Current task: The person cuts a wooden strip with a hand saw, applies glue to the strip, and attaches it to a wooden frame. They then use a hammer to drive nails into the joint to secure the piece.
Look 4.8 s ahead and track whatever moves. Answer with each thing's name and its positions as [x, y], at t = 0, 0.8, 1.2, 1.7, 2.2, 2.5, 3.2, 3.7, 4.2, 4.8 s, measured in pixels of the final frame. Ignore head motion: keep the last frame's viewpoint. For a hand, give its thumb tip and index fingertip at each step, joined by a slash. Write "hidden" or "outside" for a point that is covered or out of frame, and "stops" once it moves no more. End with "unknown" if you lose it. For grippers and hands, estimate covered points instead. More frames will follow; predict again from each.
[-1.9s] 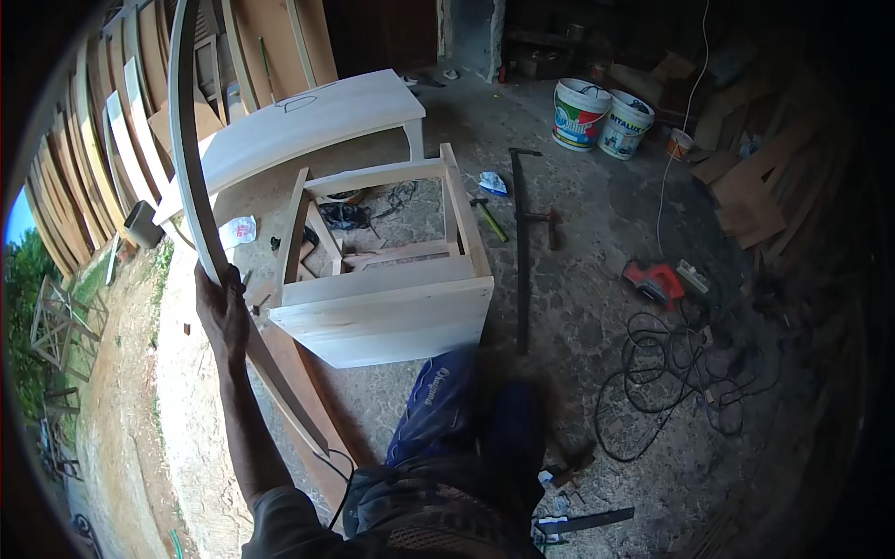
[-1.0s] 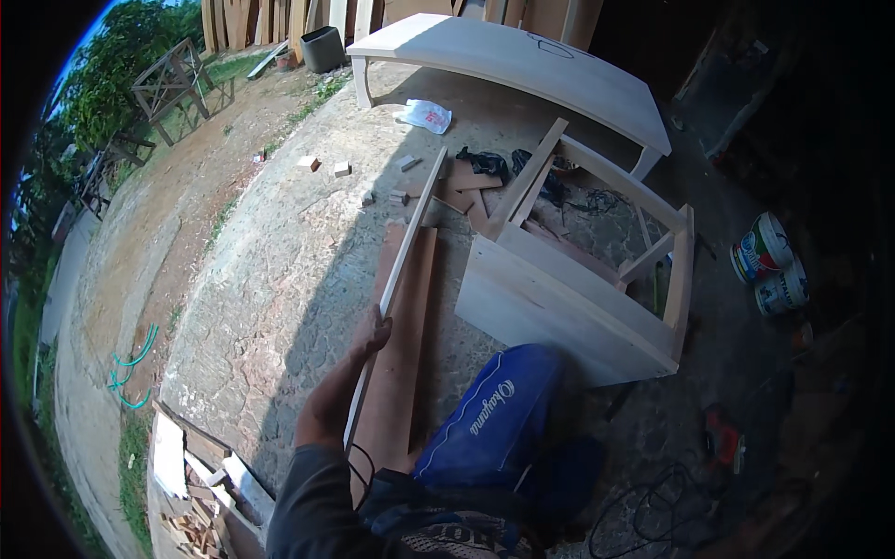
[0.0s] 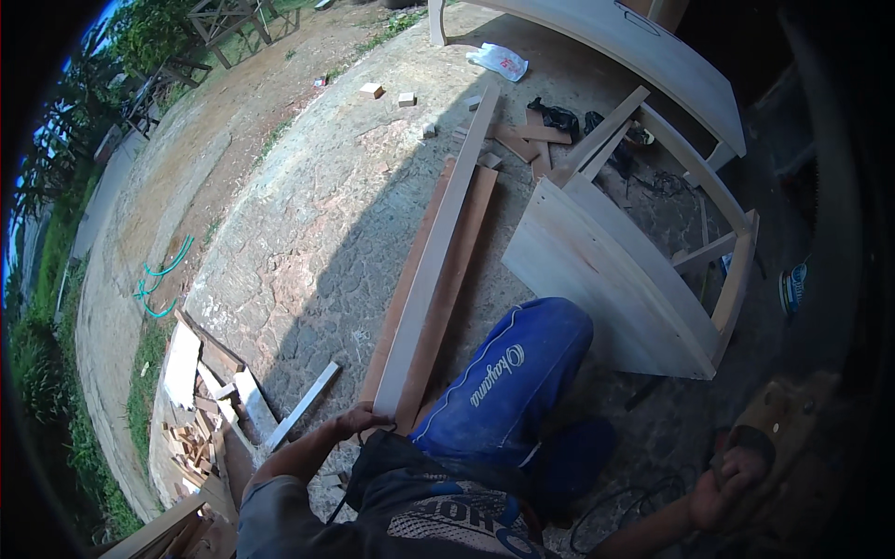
pale wooden strip: [434, 263] [465, 203] [466, 202] [456, 200] [453, 198] stops
hand saw with wooden handle: [818, 321] [721, 226] [639, 228] [514, 255] [487, 249] [477, 266] [483, 280] [478, 278] [476, 277] [483, 296]
left hand: [390, 417]/[392, 414] [468, 281]/[434, 238] [462, 283]/[438, 254] [444, 269]/[424, 247] [440, 239]/[432, 235] [431, 225]/[430, 234] [433, 219]/[429, 232] stops
right hand: [743, 479]/[766, 476] [678, 431]/[720, 409] [638, 416]/[677, 386] [544, 337]/[564, 304] [522, 321]/[534, 290] [509, 338]/[521, 309] [510, 352]/[524, 325] [502, 351]/[519, 323] [504, 355]/[518, 328] [505, 371]/[523, 342]

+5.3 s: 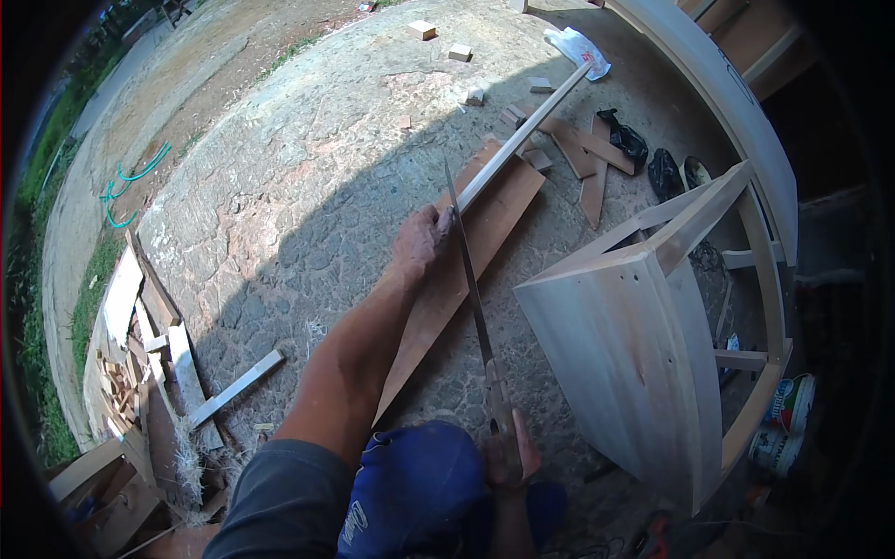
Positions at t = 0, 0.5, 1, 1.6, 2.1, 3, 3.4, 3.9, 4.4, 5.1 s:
hand saw with wooden handle: [482, 333] [479, 300] [482, 323] [483, 333] [480, 331] [470, 246] [469, 231] [467, 218] [465, 219] [494, 362]
left hand: [450, 212]/[438, 224] [449, 221]/[439, 224] [443, 240]/[439, 221] [443, 242]/[441, 222] [441, 242]/[438, 225] [443, 234]/[442, 224] [443, 237]/[441, 225] [442, 236]/[440, 223] stops
right hand: [485, 439]/[516, 410] [481, 407]/[510, 377] [479, 432]/[510, 404] [484, 432]/[512, 403] [484, 424]/[507, 395] [471, 341]/[499, 310] [474, 331]/[500, 299] [474, 316]/[497, 284] [474, 317]/[496, 284] [500, 442]/[516, 415]

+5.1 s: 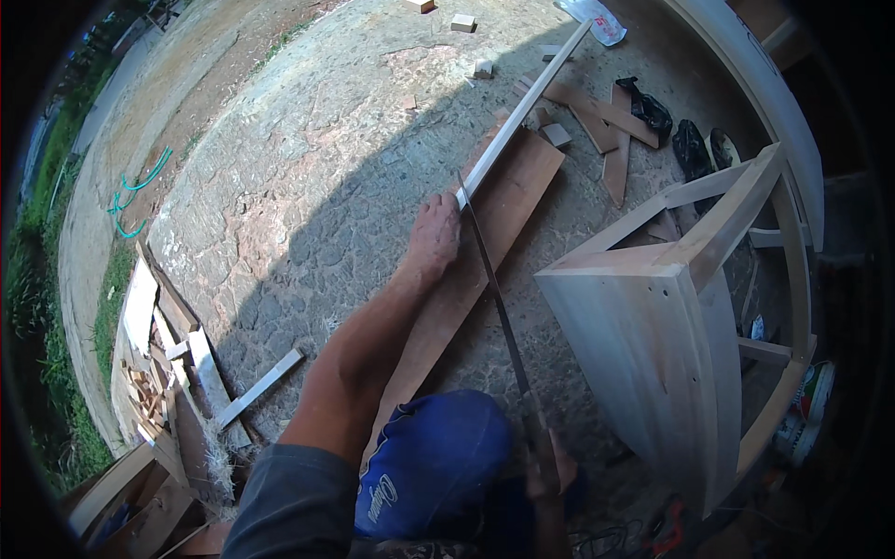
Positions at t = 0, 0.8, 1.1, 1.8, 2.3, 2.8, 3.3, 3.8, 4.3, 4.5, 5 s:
pale wooden strip: [487, 162] [484, 158] [472, 140] [486, 170] [485, 170] [485, 169] [482, 169] [482, 167] [483, 166] [489, 164] [479, 160]
hand saw with wooden handle: [515, 356] [484, 247] [516, 324] [484, 250] [479, 257] [484, 274] [487, 298] [491, 302] [491, 309] [490, 284] [488, 297]
left hand: [453, 220]/[449, 207] [452, 216]/[450, 205] [446, 199]/[443, 189] [453, 224]/[450, 210] [452, 223]/[450, 211] [451, 224]/[448, 213] [454, 223]/[452, 211] [453, 221]/[452, 210] [453, 222]/[451, 211] [444, 224]/[443, 213] [444, 224]/[442, 211]
right hand: [520, 437]/[536, 411] [501, 347]/[518, 313] [525, 425]/[542, 399] [496, 347]/[514, 313] [492, 348]/[509, 314] [495, 365]/[511, 333] [497, 384]/[511, 353] [499, 386]/[512, 357] [497, 395]/[511, 366] [493, 382]/[506, 349] [493, 381]/[507, 351]

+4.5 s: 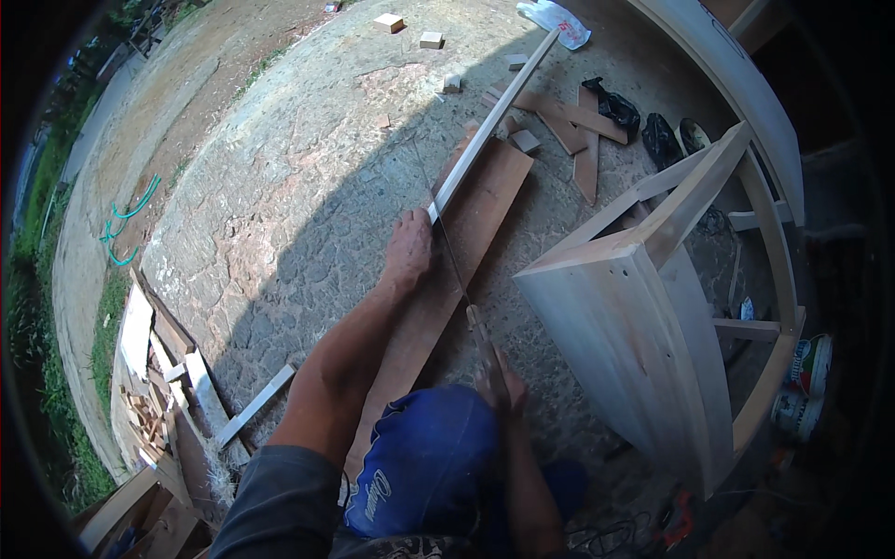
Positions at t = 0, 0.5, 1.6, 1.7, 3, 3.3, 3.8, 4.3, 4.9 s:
pale wooden strip: [456, 173] [446, 171] [342, 254] [349, 252] [506, 444] [549, 451] [517, 448] stops
blue and white glue pouch: [747, 309] [747, 309] [747, 309] [747, 309] [747, 309] [747, 309] [747, 309] [740, 311] [774, 405]
left hand: [416, 236]/[414, 225] [416, 236]/[413, 223] [403, 294]/[393, 260] [426, 299]/[415, 264] [600, 468]/[602, 461] [637, 446]/[634, 434] [727, 346]/[723, 336] [738, 301]/[729, 306] [765, 393]/[763, 404]
right hand: [477, 382]/[486, 349] [478, 381]/[487, 351] [487, 377]/[488, 365] [493, 386]/[497, 371] [625, 480]/[638, 481] [627, 476]/[637, 479] [626, 474]/[633, 477] [625, 478]/[627, 480] [619, 469]/[631, 474]

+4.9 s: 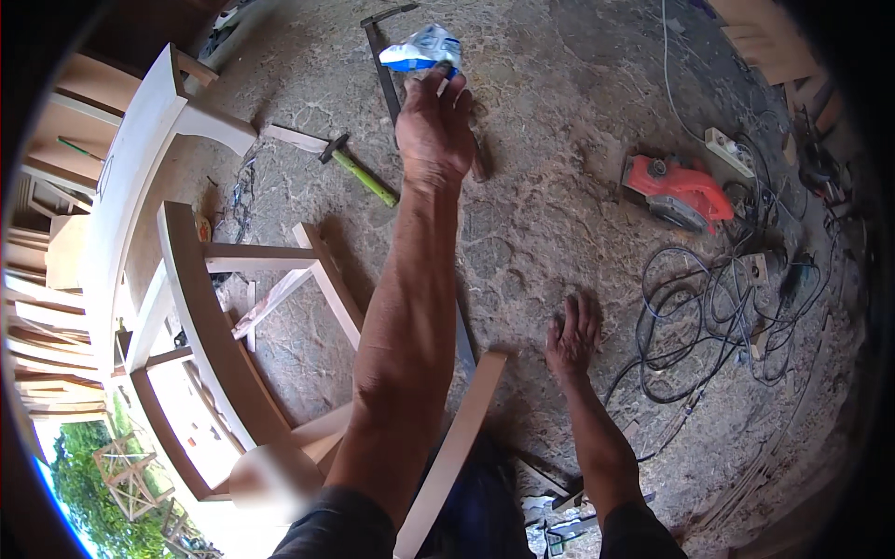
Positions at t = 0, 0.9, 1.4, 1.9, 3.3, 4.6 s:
pale wooden strip: [452, 454] [453, 432] [429, 473] [425, 493] [397, 470] [416, 503]
blue and white glue pouch: [421, 52] [576, 493] outside outside outside [484, 549]
left hand: [403, 82]/[436, 69] [460, 470]/[461, 432] [412, 542]/[424, 524] outside/[417, 549] [403, 532]/[416, 499] [389, 557]/[421, 531]
right hand: [553, 322]/[574, 296] [572, 483]/[577, 449] [528, 549]/[548, 519] [542, 555]/[564, 519] outside/[402, 556] [490, 538]/[498, 516]

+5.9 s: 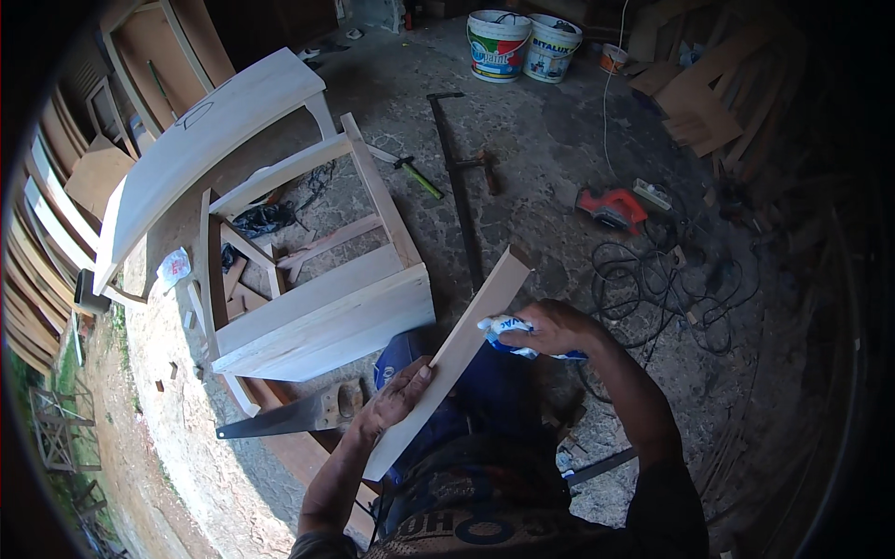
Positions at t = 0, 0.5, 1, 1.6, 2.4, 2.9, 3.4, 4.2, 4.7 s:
pale wooden strip: [447, 363] [428, 355] [249, 291] [219, 331] [212, 353] [252, 288] [268, 274] [388, 349] [415, 338]
blue and white glue pouch: [520, 335] [536, 316] [558, 357] hidden hidden hidden hidden hidden [574, 368]
short flat wooden spreader stick: [382, 154] [382, 154] [382, 154] [382, 154] [370, 156] [425, 145] [520, 135] [512, 300] [516, 261]
left hand: [431, 369]/[447, 370] [397, 373]/[406, 362] [235, 285]/[257, 284] [235, 355]/[244, 355] [242, 361]/[248, 376] [260, 307]/[269, 313] [268, 284]/[278, 289] [365, 358]/[382, 309] [386, 339]/[408, 306]
right hand: [502, 343]/[505, 328] [514, 314]/[525, 305] [538, 343]/[549, 321] [430, 205]/[429, 197] [394, 187]/[391, 179] [437, 190]/[436, 185] [531, 186]/[526, 181] [511, 302]/[505, 286] [519, 270]/[506, 234]

